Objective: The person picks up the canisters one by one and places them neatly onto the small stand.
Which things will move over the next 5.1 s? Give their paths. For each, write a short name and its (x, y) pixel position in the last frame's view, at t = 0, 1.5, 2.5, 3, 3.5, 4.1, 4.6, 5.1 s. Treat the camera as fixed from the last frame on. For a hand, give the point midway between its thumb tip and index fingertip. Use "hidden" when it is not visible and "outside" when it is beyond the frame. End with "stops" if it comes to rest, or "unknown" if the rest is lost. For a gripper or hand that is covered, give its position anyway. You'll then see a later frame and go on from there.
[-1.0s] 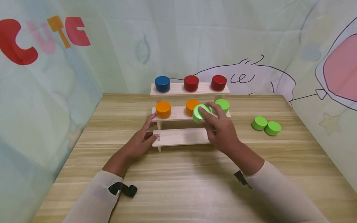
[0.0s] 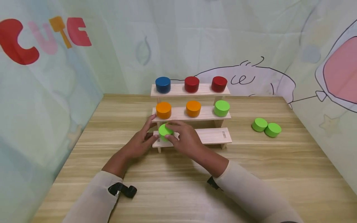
right hand: (159, 130) (161, 132) (188, 134) (216, 120) (243, 114) (250, 114) (250, 118) (250, 120)

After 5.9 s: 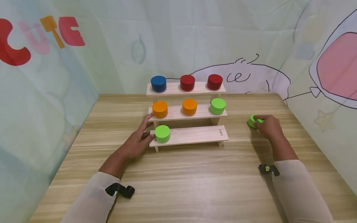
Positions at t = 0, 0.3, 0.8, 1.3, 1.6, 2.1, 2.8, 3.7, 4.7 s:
green round canister: (255, 121) (255, 117) (255, 105) (251, 100) (243, 101) (231, 105) (204, 116) (190, 130) (190, 132)
right hand: (246, 120) (248, 115) (247, 105) (245, 100) (237, 102) (226, 109) (198, 118) (184, 129) (184, 131)

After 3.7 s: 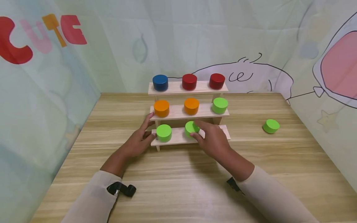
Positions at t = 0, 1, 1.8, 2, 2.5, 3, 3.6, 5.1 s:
right hand: (185, 128) (185, 131) (199, 132) (205, 130) (224, 127) (243, 116) (254, 113) (263, 124)

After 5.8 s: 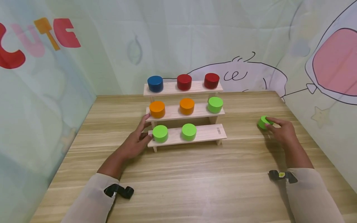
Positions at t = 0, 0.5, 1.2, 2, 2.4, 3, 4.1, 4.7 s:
green round canister: (266, 123) (266, 116) (259, 108) (232, 116) (224, 121) (219, 125) (217, 129) (217, 129)
right hand: (258, 120) (259, 114) (253, 108) (227, 117) (219, 122) (213, 126) (211, 129) (212, 130)

